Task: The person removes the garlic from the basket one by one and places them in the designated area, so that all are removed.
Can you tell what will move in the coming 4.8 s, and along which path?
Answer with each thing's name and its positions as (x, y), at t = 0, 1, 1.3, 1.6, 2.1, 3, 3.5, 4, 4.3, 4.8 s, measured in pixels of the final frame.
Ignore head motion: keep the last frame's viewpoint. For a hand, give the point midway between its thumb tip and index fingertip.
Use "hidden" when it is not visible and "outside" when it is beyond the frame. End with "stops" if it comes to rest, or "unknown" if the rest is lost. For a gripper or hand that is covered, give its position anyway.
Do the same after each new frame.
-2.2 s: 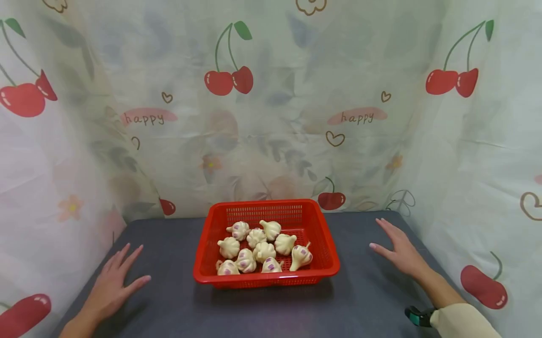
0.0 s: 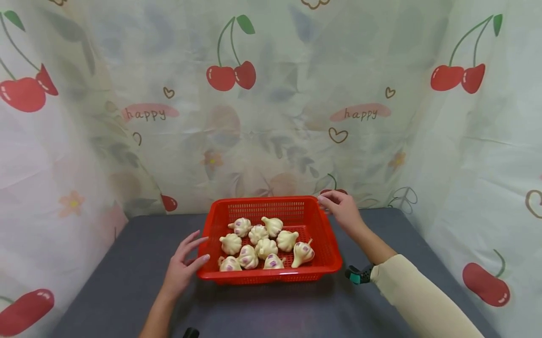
white garlic bulb: (286, 240) (286, 240) (286, 240) (286, 241) (287, 244) (293, 234) (304, 229) (318, 226) (326, 223) (336, 220)
right hand: (316, 197) (284, 213) (281, 225) (281, 232) (283, 239) (290, 230) (301, 225) (315, 224) (325, 219) (336, 217)

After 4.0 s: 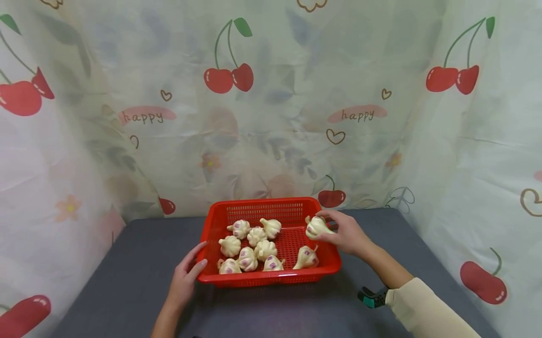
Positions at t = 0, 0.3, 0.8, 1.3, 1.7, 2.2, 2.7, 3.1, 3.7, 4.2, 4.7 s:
white garlic bulb: (317, 227) (325, 224) (335, 221) (341, 223) (343, 228) (342, 229) (340, 223) stops
right hand: (314, 225) (324, 220) (334, 217) (340, 220) (343, 225) (341, 227) (340, 220) (340, 218) (343, 221) (341, 214) (334, 204)

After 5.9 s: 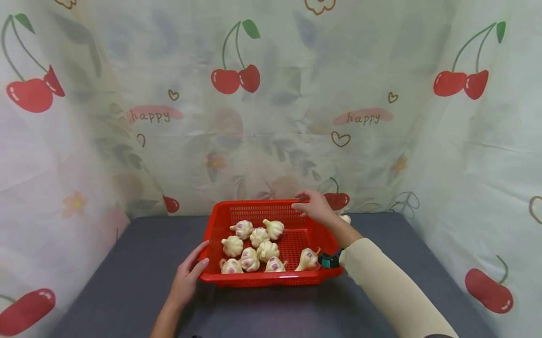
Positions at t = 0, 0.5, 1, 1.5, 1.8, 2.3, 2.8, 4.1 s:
white garlic bulb: (274, 229) (274, 229) (274, 229) (275, 233) (279, 238) (285, 243) (288, 241) (311, 231)
right hand: (292, 201) (278, 208) (273, 216) (271, 230) (273, 233) (281, 237) (285, 236) (308, 226)

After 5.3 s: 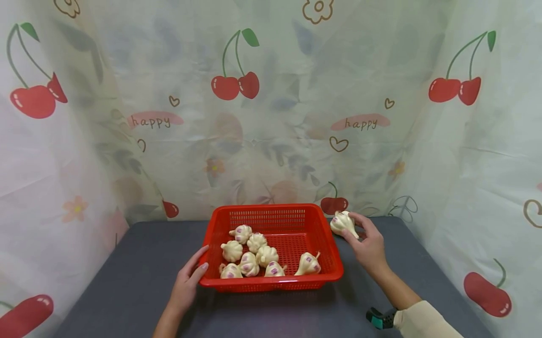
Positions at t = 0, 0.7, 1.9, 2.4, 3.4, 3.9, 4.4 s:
white garlic bulb: (342, 223) (355, 228) (367, 236) (361, 231) (356, 223) stops
right hand: (343, 221) (355, 225) (369, 233) (365, 237) (356, 234) (350, 219) (335, 205)

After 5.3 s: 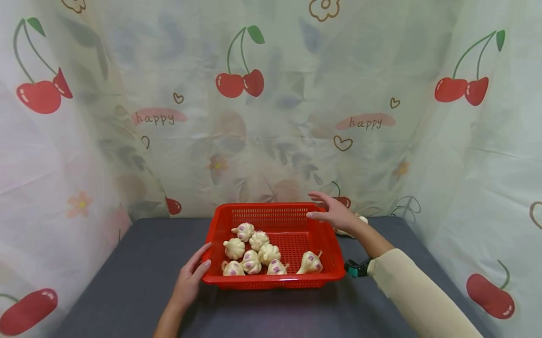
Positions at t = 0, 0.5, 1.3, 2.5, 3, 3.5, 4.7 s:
white garlic bulb with purple marks: (310, 263) (310, 263) (310, 263) (304, 265) (301, 256) (308, 240) (348, 219)
right hand: (307, 202) (291, 221) (289, 248) (299, 262) (298, 251) (305, 233) (345, 215)

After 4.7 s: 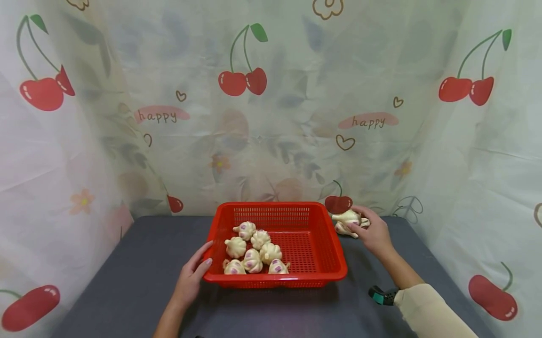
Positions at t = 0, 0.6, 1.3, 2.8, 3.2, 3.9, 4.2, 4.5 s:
white garlic bulb with purple marks: (350, 219) (356, 232) (355, 242) stops
right hand: (347, 215) (351, 227) (349, 235) (351, 219) (336, 208) (305, 210) (293, 220) (282, 228)

